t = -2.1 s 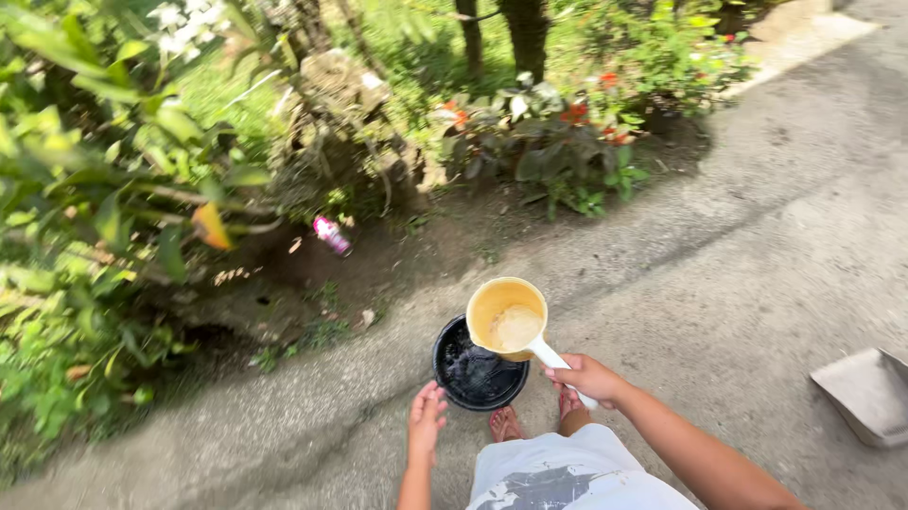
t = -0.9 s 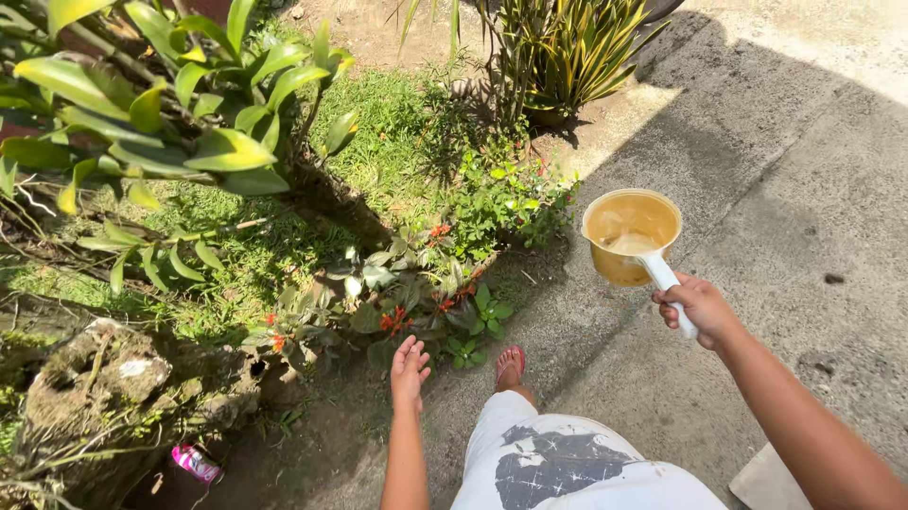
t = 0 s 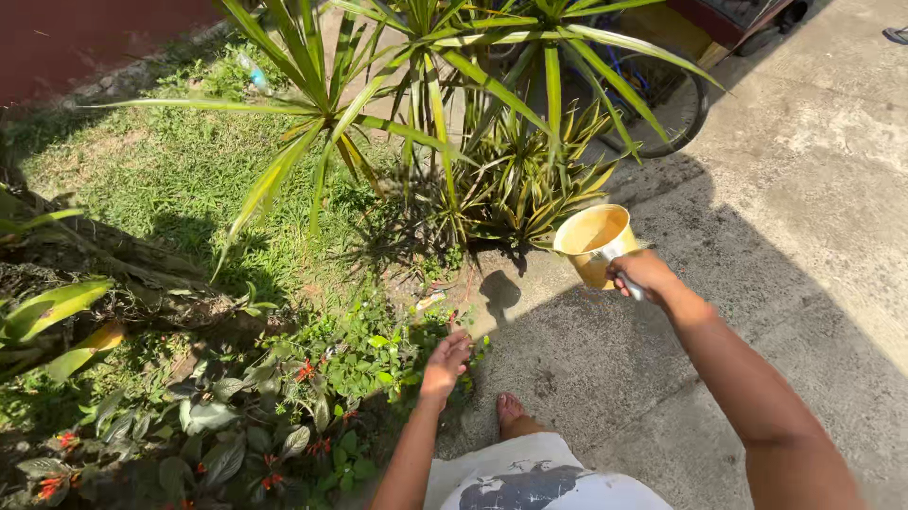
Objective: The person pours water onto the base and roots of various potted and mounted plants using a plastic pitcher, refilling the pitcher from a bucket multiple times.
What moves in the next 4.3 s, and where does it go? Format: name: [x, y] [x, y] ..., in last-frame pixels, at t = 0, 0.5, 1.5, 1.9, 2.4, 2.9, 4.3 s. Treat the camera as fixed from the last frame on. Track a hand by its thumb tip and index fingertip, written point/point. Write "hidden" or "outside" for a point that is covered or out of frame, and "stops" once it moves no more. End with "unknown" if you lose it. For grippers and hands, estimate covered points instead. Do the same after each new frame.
yellow plastic pitcher with white handle: [596, 244] [584, 188] [613, 134] [609, 160] [609, 151] [553, 226] [479, 272]
left hand: [466, 348]/[463, 334] [495, 333]/[494, 323] [546, 267]/[543, 263] [545, 270]/[544, 266] [524, 285]/[520, 280] [490, 313]/[488, 307] [435, 342]/[435, 335]
right hand: [611, 265]/[610, 273] [597, 207]/[595, 212] [627, 164]/[632, 168] [637, 178]/[634, 166] [622, 179]/[619, 161] [587, 243]/[580, 232] [480, 287]/[486, 276]

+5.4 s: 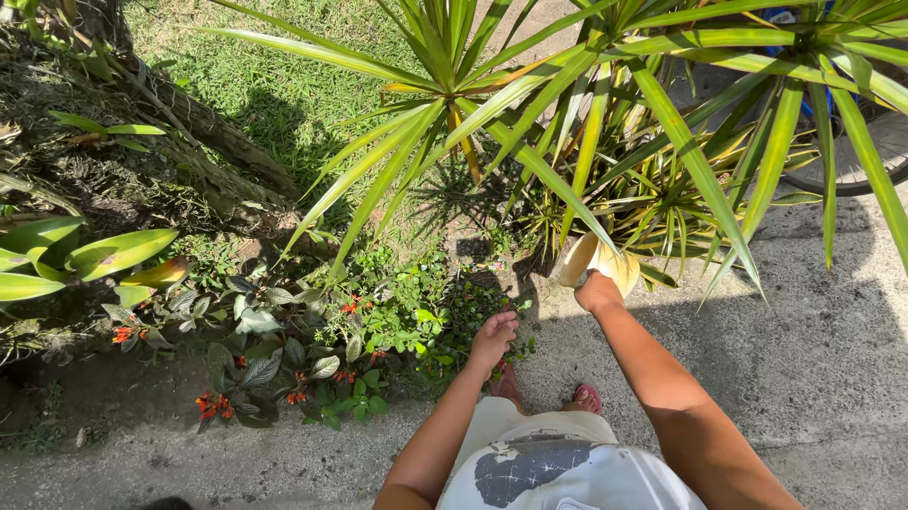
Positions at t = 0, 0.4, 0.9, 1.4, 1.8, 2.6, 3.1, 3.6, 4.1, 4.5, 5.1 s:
yellow plastic pitcher with white handle: [596, 265] [611, 233] [593, 292] [554, 311] [537, 279] [507, 284] [334, 406] outside outside outside outside
left hand: [510, 324]/[513, 315] [505, 333]/[508, 322] [482, 373]/[483, 359] [442, 446]/[440, 429] [446, 441]/[446, 424] [478, 468]/[477, 449] outside outside outside outside outside
right hand: [578, 287]/[587, 276] [588, 267]/[602, 247] [600, 312]/[592, 316] [567, 365]/[571, 348] [546, 347]/[553, 323] [546, 367]/[544, 341] [375, 462]/[380, 430] outside outside outside outside

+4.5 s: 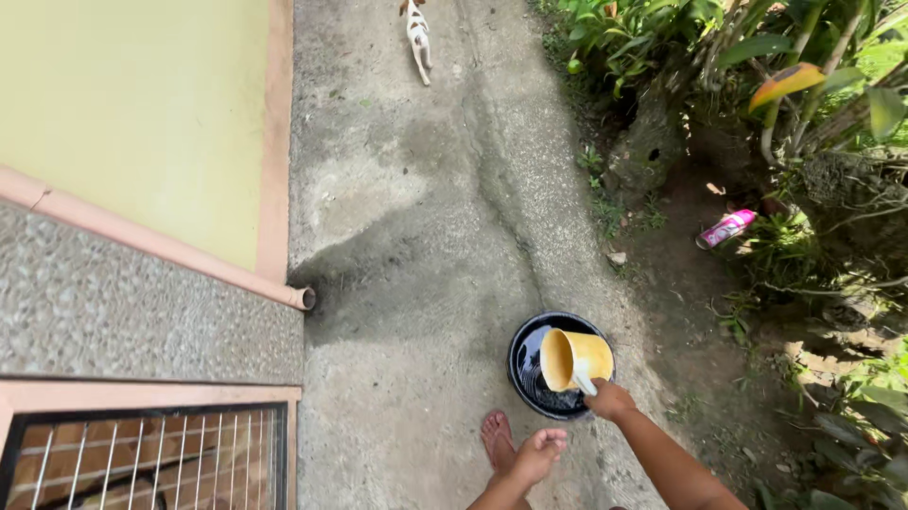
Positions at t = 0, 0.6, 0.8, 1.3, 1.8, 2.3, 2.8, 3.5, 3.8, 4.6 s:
yellow plastic pitcher with white handle: [575, 360] [581, 356] [577, 359] [572, 353] [605, 379] outside outside outside outside outside
left hand: [563, 438]/[568, 428] [539, 399]/[544, 393] [536, 394]/[540, 388] [542, 398]/[547, 391] [593, 410]/[599, 406] [714, 486]/[721, 485] outside outside outside outside
right hand: [581, 397]/[585, 377] [578, 388]/[580, 385] [575, 394]/[574, 395] [579, 385]/[578, 379] [626, 458]/[619, 444] outside outside outside outside outside

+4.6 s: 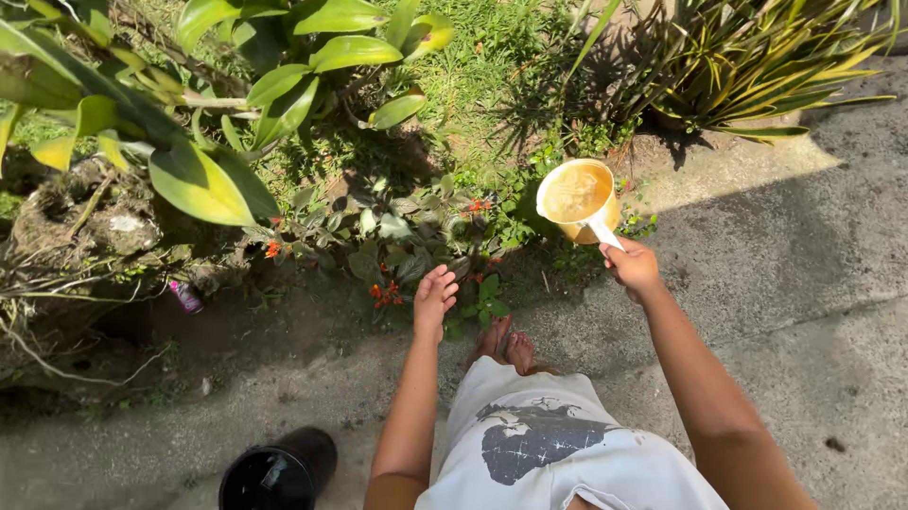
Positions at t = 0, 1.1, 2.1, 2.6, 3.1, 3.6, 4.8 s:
yellow plastic pitcher with white handle: [579, 200] [419, 225] [406, 223] [416, 218] [427, 222] [371, 226] [499, 239]
left hand: [441, 279]/[443, 269] [350, 334]/[353, 324] [333, 320]/[338, 309] [335, 319]/[341, 308] [344, 322]/[349, 311] [361, 281]/[344, 252] [417, 281]/[426, 209]
right hand: [604, 247]/[599, 244] [434, 229]/[441, 237] [416, 230]/[424, 239] [432, 232]/[437, 238] [433, 232]/[442, 245] [413, 254]/[415, 259] [541, 189]/[544, 158]

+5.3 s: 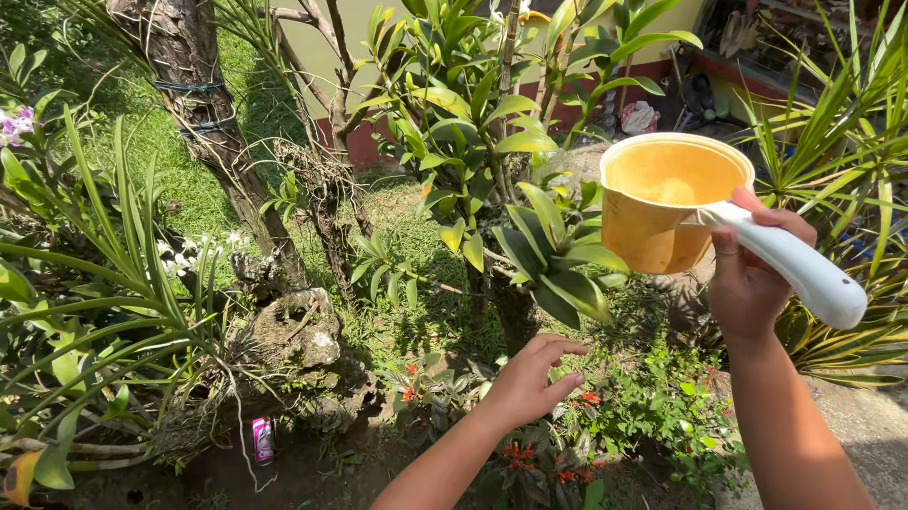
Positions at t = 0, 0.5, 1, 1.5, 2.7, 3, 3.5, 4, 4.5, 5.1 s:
yellow plastic pitcher with white handle: [670, 203] [708, 402] [675, 221] [677, 399] [643, 250] [644, 343] [623, 364] [623, 396] [599, 339] outside
left hand: [582, 379]/[584, 349] [584, 414]/[590, 390] [567, 423]/[574, 399] [564, 461]/[571, 431] [546, 458]/[550, 428] [554, 455]/[559, 426] [550, 482]/[551, 453] [549, 479]/[550, 452] outside/[540, 486] outside/[557, 487]
right hand: [715, 230]/[759, 216] [725, 350]/[728, 325] [741, 258]/[788, 245] [670, 360]/[670, 340] [676, 286]/[708, 274] [693, 362]/[718, 338] [631, 351]/[641, 331] [661, 397]/[676, 376] [608, 322]/[622, 305] [670, 467]/[677, 448]

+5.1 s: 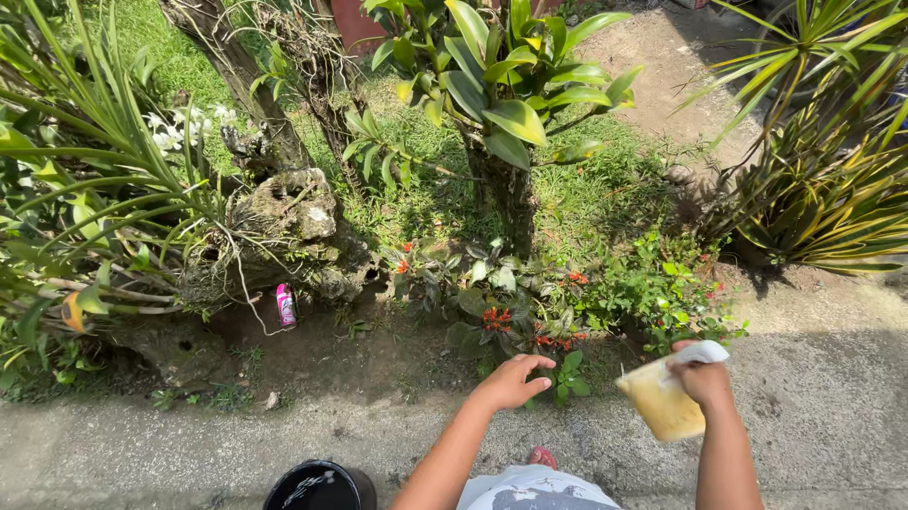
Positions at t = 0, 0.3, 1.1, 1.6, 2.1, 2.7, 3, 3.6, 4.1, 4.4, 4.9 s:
yellow plastic pitcher with white handle: [667, 397] [651, 352] [471, 385] [331, 466] outside [315, 495] [321, 501] outside [297, 509] [293, 498] [370, 389]
left hand: [548, 383]/[551, 364] [547, 393]/[549, 373] [471, 412]/[468, 396] outside outside outside outside outside outside outside/[254, 507] [350, 419]/[329, 384]
right hand: [664, 356]/[674, 341] [623, 316]/[639, 306] [474, 381]/[470, 364] [354, 447]/[355, 425] [286, 507]/[285, 489] outside outside [312, 498]/[314, 485] [333, 492]/[336, 479] [356, 498]/[366, 484] [421, 432]/[434, 417]

